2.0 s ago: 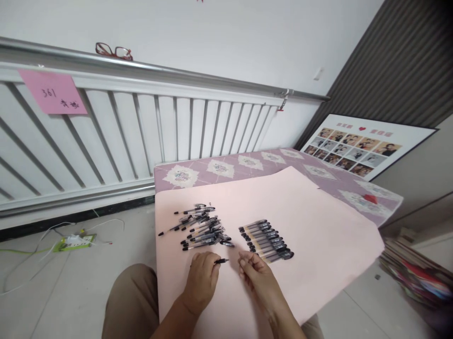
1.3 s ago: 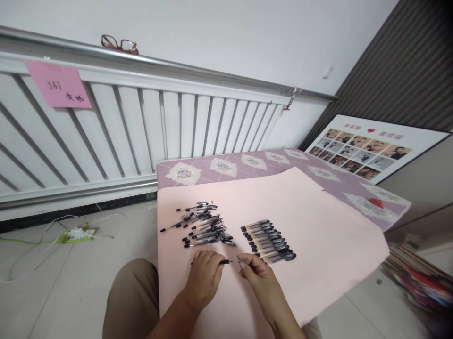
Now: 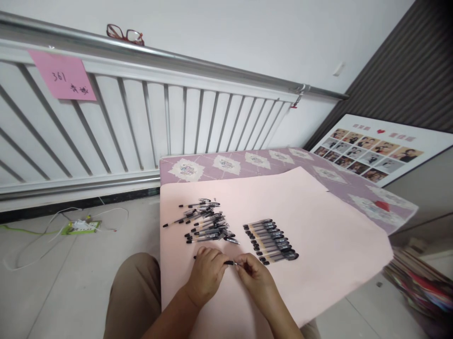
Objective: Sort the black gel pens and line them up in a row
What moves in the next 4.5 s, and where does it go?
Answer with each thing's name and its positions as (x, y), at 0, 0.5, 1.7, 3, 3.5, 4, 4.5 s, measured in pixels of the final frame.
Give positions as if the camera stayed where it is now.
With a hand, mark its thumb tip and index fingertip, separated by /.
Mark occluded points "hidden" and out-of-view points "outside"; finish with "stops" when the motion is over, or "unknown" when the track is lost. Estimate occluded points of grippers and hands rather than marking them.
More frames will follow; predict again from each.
black gel pen: (217, 261) (217, 262) (217, 262) (217, 261) (225, 263) (226, 260) (218, 252)
left hand: (225, 263)/(229, 263) (226, 264)/(230, 263) (226, 264)/(230, 264) (226, 263)/(229, 259) (226, 264)/(228, 264) (222, 260)/(224, 263) (216, 255)/(223, 251)
right hand: (237, 265)/(235, 265) (236, 265)/(235, 265) (233, 263)/(233, 267) (236, 261)/(239, 271) (245, 262)/(251, 276) (249, 256)/(246, 263) (235, 245)/(230, 242)

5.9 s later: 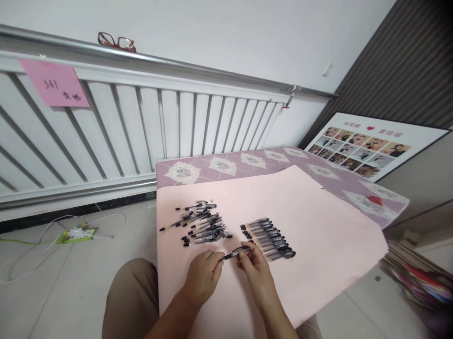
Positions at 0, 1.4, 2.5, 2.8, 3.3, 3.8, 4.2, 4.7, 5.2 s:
black gel pen: (224, 258) (226, 260) (225, 261) (226, 261) (225, 262) (225, 261) (237, 260) (290, 272) (282, 264)
clear and black pen cap: (242, 249) (243, 255) (241, 255) (241, 255) (239, 255) (240, 256) (253, 257) (311, 272) (297, 262)
right hand: (241, 250)/(242, 243) (236, 254)/(234, 253) (233, 253)/(230, 256) (235, 255)/(231, 249) (231, 255)/(228, 256) (229, 253)/(228, 262) (239, 256)/(237, 258) (298, 265)/(318, 262) (294, 264)/(300, 254)

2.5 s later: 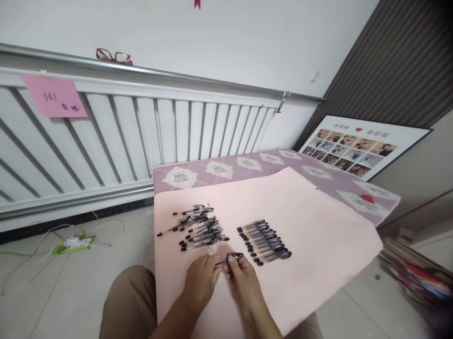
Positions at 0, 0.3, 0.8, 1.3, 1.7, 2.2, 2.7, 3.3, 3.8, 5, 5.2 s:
black gel pen: (222, 263) (222, 263) (221, 264) (221, 263) (233, 262) (286, 272) (278, 265) stops
clear and black pen cap: (236, 256) (236, 256) (235, 256) (235, 258) (248, 257) (305, 270) (293, 262) stops
left hand: (218, 263)/(220, 262) (219, 266)/(223, 265) (218, 264)/(220, 267) (216, 264)/(220, 265) (218, 268)/(221, 258) (216, 267)/(218, 259) (217, 268)/(220, 261) (217, 264)/(221, 260) (213, 261)/(220, 261) (209, 259)/(215, 248) (209, 259)/(215, 248)
right hand: (229, 254)/(226, 258) (230, 257)/(227, 251) (227, 257)/(224, 259) (225, 255)/(224, 264) (234, 257)/(233, 259) (293, 265)/(312, 260) (289, 263)/(296, 254) (279, 257)/(279, 250) (228, 240)/(222, 235) (226, 237)/(223, 237) (227, 238)/(225, 239)

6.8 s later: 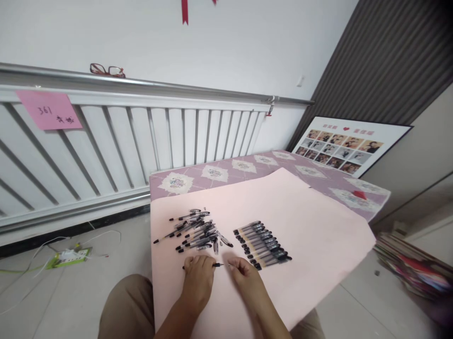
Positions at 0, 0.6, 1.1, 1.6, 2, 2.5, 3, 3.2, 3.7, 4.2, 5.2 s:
black gel pen: (202, 266) (203, 266) (204, 268) (204, 268) (203, 269) (204, 269) (204, 269) (205, 269) (207, 270) (216, 269) (211, 271)
right hand: (230, 265)/(228, 266) (230, 264)/(228, 265) (223, 267)/(223, 265) (222, 268)/(221, 269) (222, 266)/(223, 275) (223, 265)/(225, 271) (221, 270)/(226, 279) (222, 269)/(224, 275) (223, 267)/(226, 275) (233, 260)/(238, 278) (225, 260)/(227, 271)

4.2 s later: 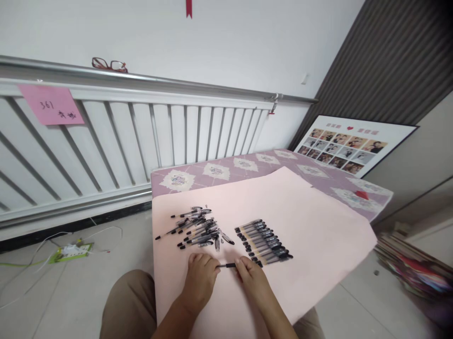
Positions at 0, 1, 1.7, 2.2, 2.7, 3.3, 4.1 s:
black gel pen: (218, 266) (213, 268) (207, 264) (208, 266) (213, 268) (218, 264) (218, 267)
clear and black pen cap: (228, 239) (228, 239) (226, 238) (239, 257) (231, 264) (232, 261) (229, 265)
left hand: (217, 267)/(220, 268) (217, 267)/(221, 259) (213, 262)/(218, 256) (215, 264)/(219, 260) (217, 267)/(222, 263) (215, 265)/(217, 265) (215, 268)/(218, 269)
right hand: (235, 258)/(240, 275) (227, 258)/(229, 268) (230, 240)/(225, 235) (243, 253)/(240, 253) (231, 260)/(230, 256) (232, 255)/(232, 251) (227, 257)/(223, 254)

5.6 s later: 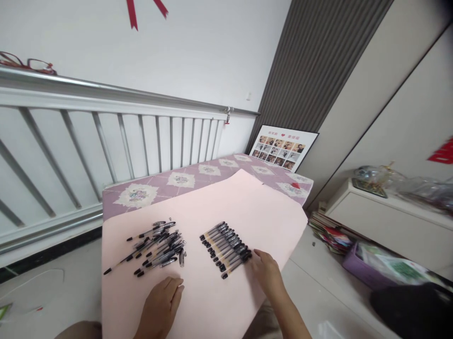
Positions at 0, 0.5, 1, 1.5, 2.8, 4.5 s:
left hand: (181, 287)/(183, 282) (181, 287)/(183, 281) (181, 286)/(183, 281) (181, 284)/(184, 281) (175, 279)/(182, 279) (177, 284)/(184, 281)
right hand: (252, 258)/(252, 250) (246, 260)/(249, 249) (248, 259)/(250, 248) (240, 256)/(241, 247) (187, 262)/(185, 258) (189, 263)/(186, 260)

